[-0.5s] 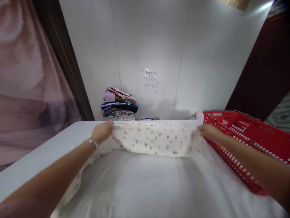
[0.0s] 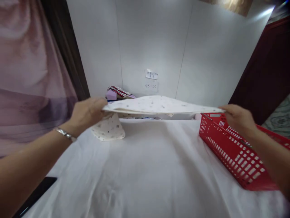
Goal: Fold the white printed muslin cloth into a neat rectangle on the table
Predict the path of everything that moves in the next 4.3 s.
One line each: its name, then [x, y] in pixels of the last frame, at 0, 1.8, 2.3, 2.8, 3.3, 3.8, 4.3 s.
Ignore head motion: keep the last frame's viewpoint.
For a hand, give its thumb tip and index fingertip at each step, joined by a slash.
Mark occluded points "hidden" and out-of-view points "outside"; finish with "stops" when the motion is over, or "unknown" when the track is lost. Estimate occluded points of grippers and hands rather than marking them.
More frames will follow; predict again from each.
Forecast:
white printed muslin cloth: [150, 106] [139, 159] [137, 149] [132, 155] [136, 156] [137, 163] [141, 166]
right hand: [225, 111]/[217, 108] [165, 145]/[166, 139] [168, 130]/[170, 127] [168, 127]/[171, 125] [172, 144]/[174, 139] [186, 154]/[189, 149] [178, 162]/[179, 154]

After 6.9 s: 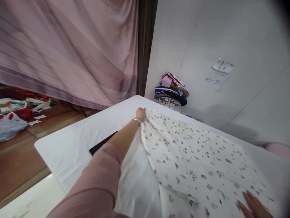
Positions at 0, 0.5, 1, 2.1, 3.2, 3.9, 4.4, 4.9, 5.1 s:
white printed muslin cloth: [195, 160] [183, 160] [183, 162] [186, 172] [163, 167] [134, 153] [143, 138] [142, 134] [142, 133]
left hand: [144, 109]/[144, 111] [132, 112]/[128, 116] [154, 126]/[155, 122] [142, 156]/[142, 157] [106, 141]/[110, 136] [79, 144]/[81, 141] [84, 146]/[81, 148] [74, 148]/[72, 150] [76, 148]/[73, 152]

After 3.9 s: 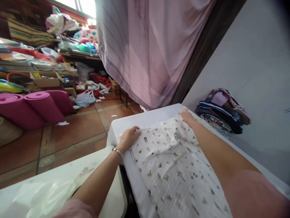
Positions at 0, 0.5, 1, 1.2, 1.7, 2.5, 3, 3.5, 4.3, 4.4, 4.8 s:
white printed muslin cloth: [184, 167] [195, 154] [194, 149] [194, 149] [195, 149] [188, 162] [183, 160] [183, 154] [182, 153] [183, 155] [196, 164]
left hand: [140, 134]/[139, 131] [143, 137]/[139, 137] [135, 135]/[133, 136] [137, 136]/[134, 138] [133, 137]/[134, 136] [129, 134]/[131, 133] stops
right hand: [176, 115]/[173, 115] [157, 131]/[155, 133] [154, 127]/[152, 128] [154, 127]/[152, 128] [153, 128]/[151, 129] [172, 121]/[169, 120] [168, 122]/[166, 120] [186, 122]/[186, 120] [180, 122]/[182, 119] [176, 125]/[177, 121] [159, 159]/[157, 147]

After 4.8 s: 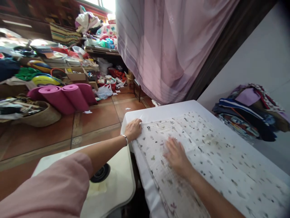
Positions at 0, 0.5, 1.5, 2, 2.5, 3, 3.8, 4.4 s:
white printed muslin cloth: [206, 163] outside outside outside outside outside outside outside
left hand: [140, 125]/[142, 122] [142, 125]/[143, 123] [156, 178]/[159, 180] [173, 204]/[172, 202] [167, 200]/[170, 202] outside outside outside
right hand: [167, 152]/[166, 141] outside outside outside outside outside outside unknown

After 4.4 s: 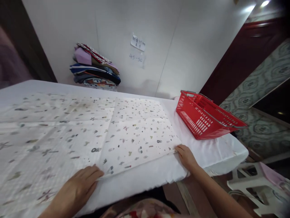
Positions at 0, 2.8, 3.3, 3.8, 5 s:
white printed muslin cloth: [102, 133] hidden [110, 135] hidden [136, 130]

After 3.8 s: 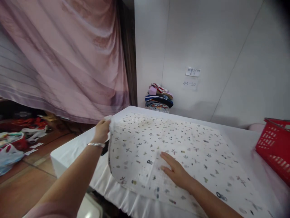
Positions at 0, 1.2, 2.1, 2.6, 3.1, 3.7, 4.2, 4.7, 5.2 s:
white printed muslin cloth: hidden [187, 156] [201, 162] [195, 161] [191, 159] [192, 161] [194, 162] [194, 163] [173, 164]
right hand: [163, 166]/[161, 154] [221, 153]/[217, 150] [269, 198]/[266, 196] outside outside outside outside outside outside/[204, 195]

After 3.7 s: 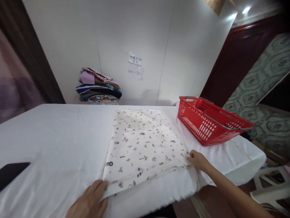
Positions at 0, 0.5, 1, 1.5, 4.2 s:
white printed muslin cloth: [144, 144] [146, 144] [145, 145] [125, 157] [127, 149]
left hand: [102, 197]/[106, 184] [99, 193]/[107, 186] [85, 189]/[94, 182] [53, 183]/[63, 173] unknown
right hand: [189, 157]/[191, 158] [187, 160]/[191, 161] [186, 156]/[189, 157] [158, 195]/[154, 165] [165, 121]/[164, 119]

